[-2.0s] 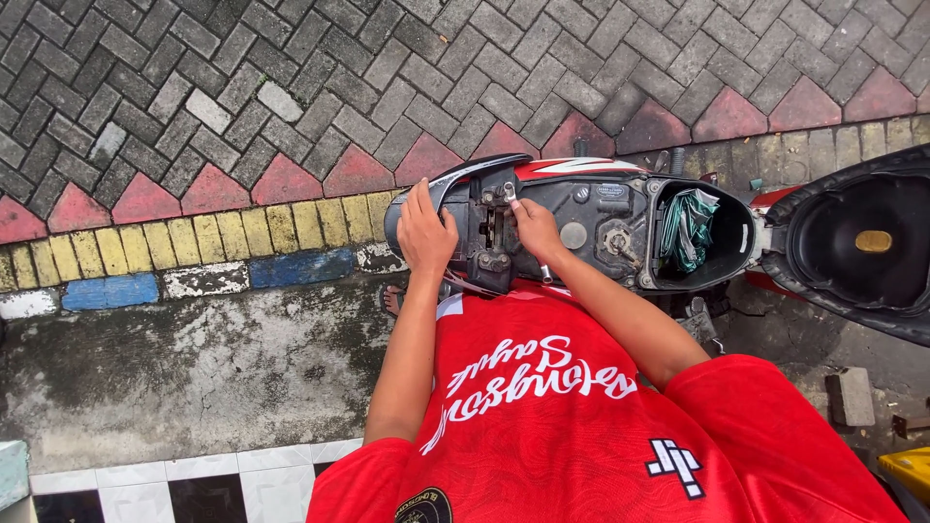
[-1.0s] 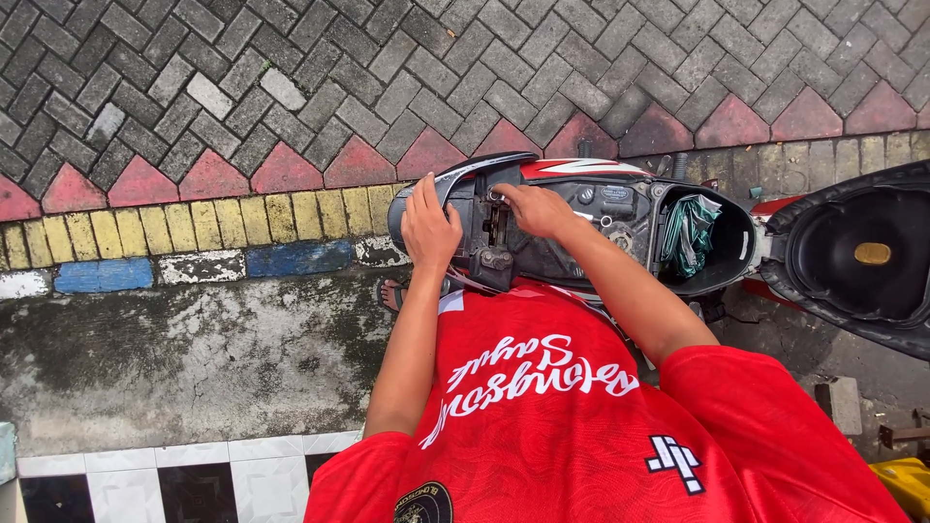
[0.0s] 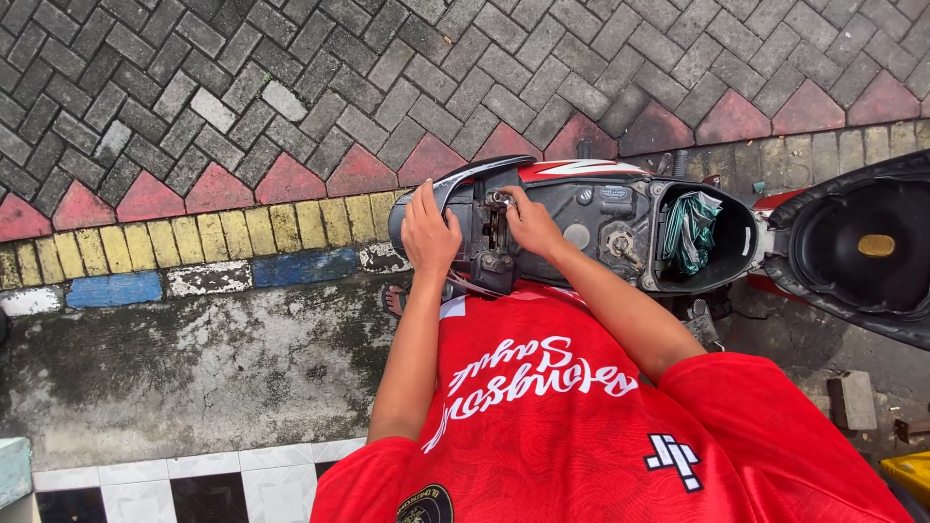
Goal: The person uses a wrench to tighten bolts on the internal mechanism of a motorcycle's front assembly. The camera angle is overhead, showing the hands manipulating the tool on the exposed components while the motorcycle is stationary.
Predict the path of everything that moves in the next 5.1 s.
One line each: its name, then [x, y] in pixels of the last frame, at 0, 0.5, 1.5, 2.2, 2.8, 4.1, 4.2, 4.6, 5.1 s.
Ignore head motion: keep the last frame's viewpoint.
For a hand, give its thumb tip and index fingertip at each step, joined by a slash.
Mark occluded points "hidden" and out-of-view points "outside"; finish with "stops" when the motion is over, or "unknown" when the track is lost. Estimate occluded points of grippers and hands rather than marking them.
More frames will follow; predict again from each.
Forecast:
silver ring wrench: [529, 241] [564, 216] [552, 159] [526, 243] [560, 216] [562, 213] [561, 209] [555, 164] [544, 229]
right hand: [512, 206]/[501, 191] [506, 202]/[501, 191] [497, 204]/[493, 194] [498, 202]/[507, 192] [501, 198]/[505, 187] [503, 207]/[507, 196] [501, 206]/[505, 196] [498, 202]/[493, 192] [491, 207]/[497, 197]

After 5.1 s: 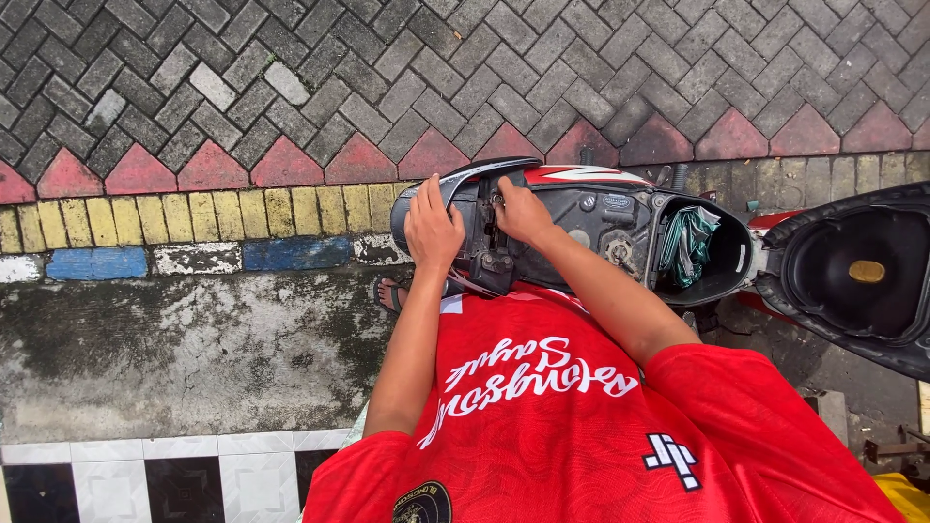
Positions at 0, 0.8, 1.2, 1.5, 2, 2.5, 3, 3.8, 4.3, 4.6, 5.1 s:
silver ring wrench: [546, 232] [562, 184] [533, 242] [530, 245] [561, 205] [531, 246] [563, 202] [523, 250] [560, 210] [559, 186] [527, 252]

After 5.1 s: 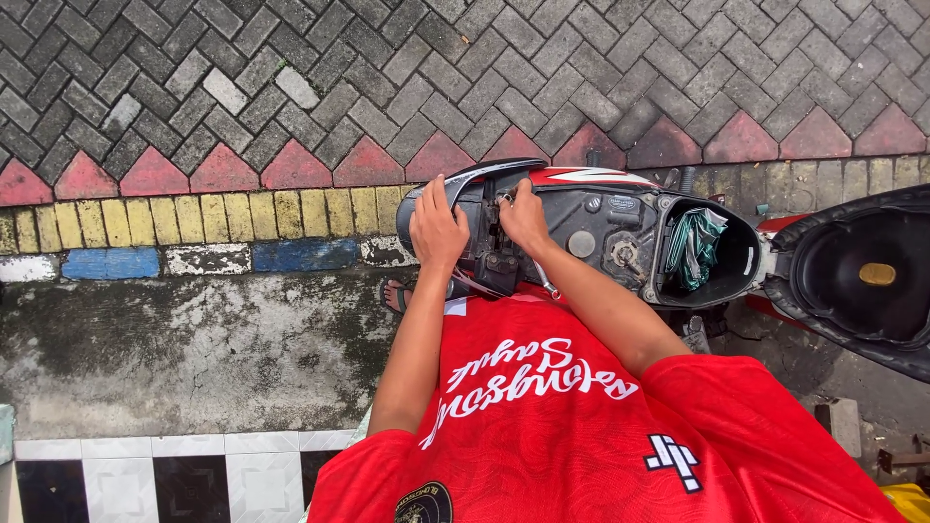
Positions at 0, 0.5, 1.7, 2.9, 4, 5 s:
silver ring wrench: [532, 253] [564, 206] [567, 208] [566, 206] [563, 194] [531, 245]

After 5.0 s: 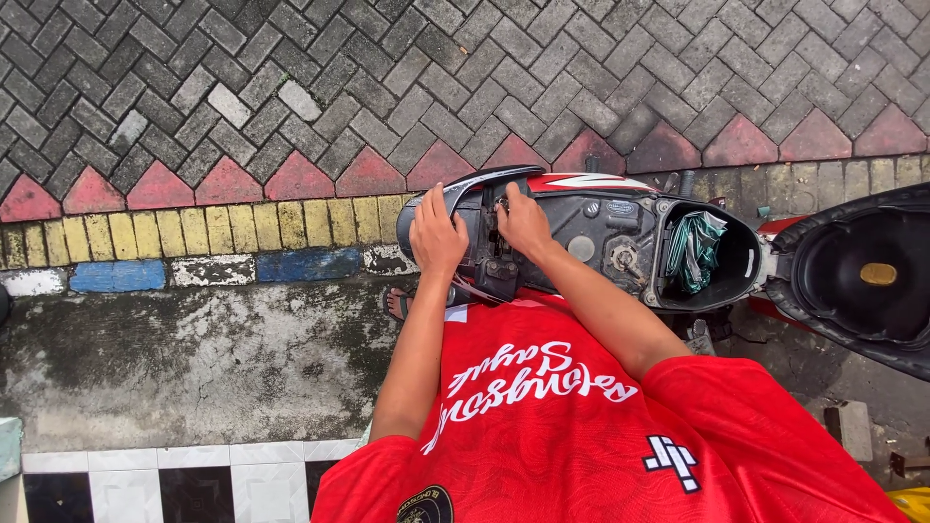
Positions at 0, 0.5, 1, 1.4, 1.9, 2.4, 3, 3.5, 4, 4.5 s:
silver ring wrench: [529, 253] [561, 182] [561, 223] [542, 243] [556, 258] [549, 254] [554, 218] [557, 187] [532, 253] [560, 200]
right hand: [499, 209]/[508, 203] [502, 211]/[496, 200] [498, 214]/[499, 204] [517, 195]/[528, 189] [556, 197]/[559, 201] [548, 225]/[539, 233] [522, 213]/[531, 219] [519, 196]/[526, 198] [522, 220]/[515, 239] [526, 206]/[531, 204]

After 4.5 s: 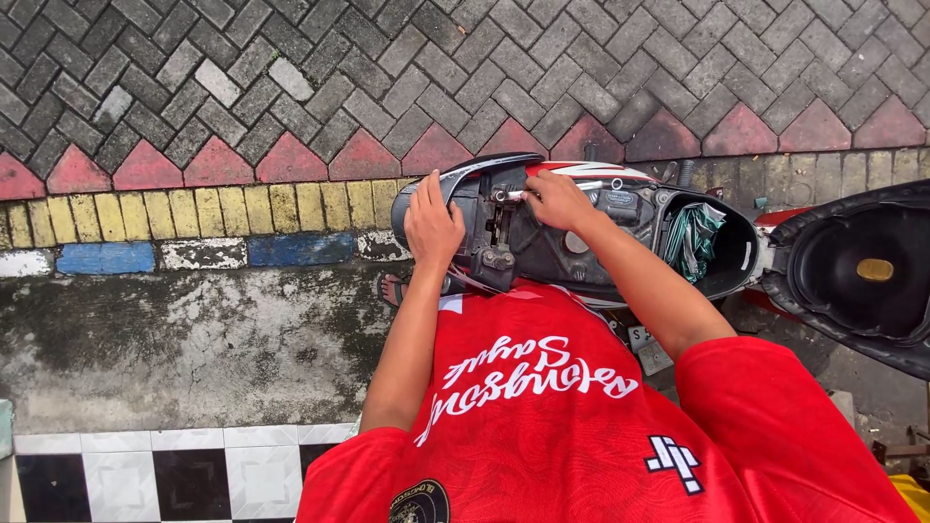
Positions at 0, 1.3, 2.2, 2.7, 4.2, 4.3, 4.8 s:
silver ring wrench: [559, 190] [563, 181] [559, 177] [567, 199] [611, 263] stops
right hand: [525, 195]/[529, 194] [528, 193]/[536, 190] [521, 195]/[521, 193] [532, 195]/[534, 198] [591, 253]/[612, 244] stops

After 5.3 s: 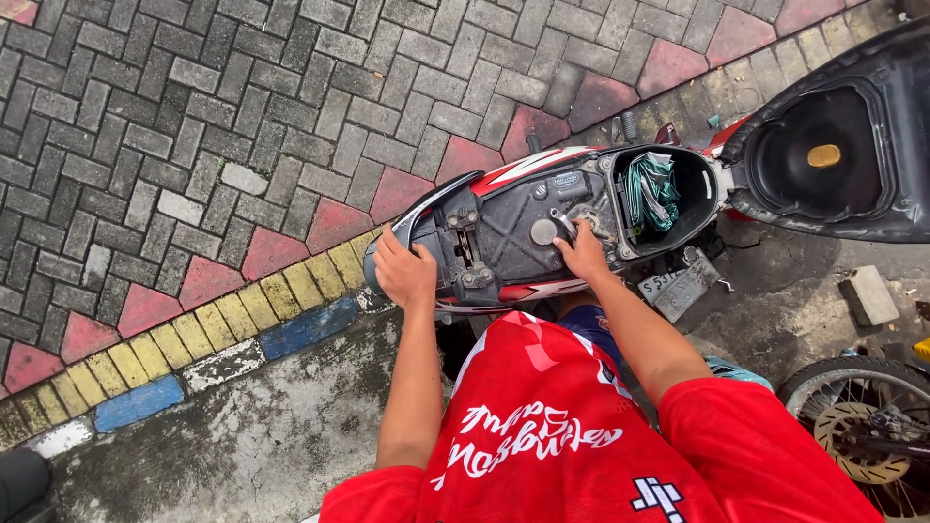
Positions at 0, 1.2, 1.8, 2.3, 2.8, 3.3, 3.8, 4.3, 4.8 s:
silver ring wrench: [577, 243] [583, 242] [528, 260] [528, 260] [585, 253] [526, 237] [495, 247] [524, 252] [537, 247]
left hand: [413, 250]/[388, 229] [412, 250]/[387, 231] [412, 250]/[386, 228] [411, 249]/[386, 229] [411, 249]/[386, 229] [458, 261]/[451, 234] [459, 268]/[453, 233] [448, 223]/[449, 219] [446, 228]/[448, 219]
right hand: [557, 240]/[574, 223] [567, 230]/[572, 221] [530, 266]/[522, 266] [535, 267]/[532, 272] [590, 256]/[585, 257] [536, 242]/[520, 229] [503, 255]/[492, 237] [530, 261]/[521, 240] [543, 254]/[533, 233]

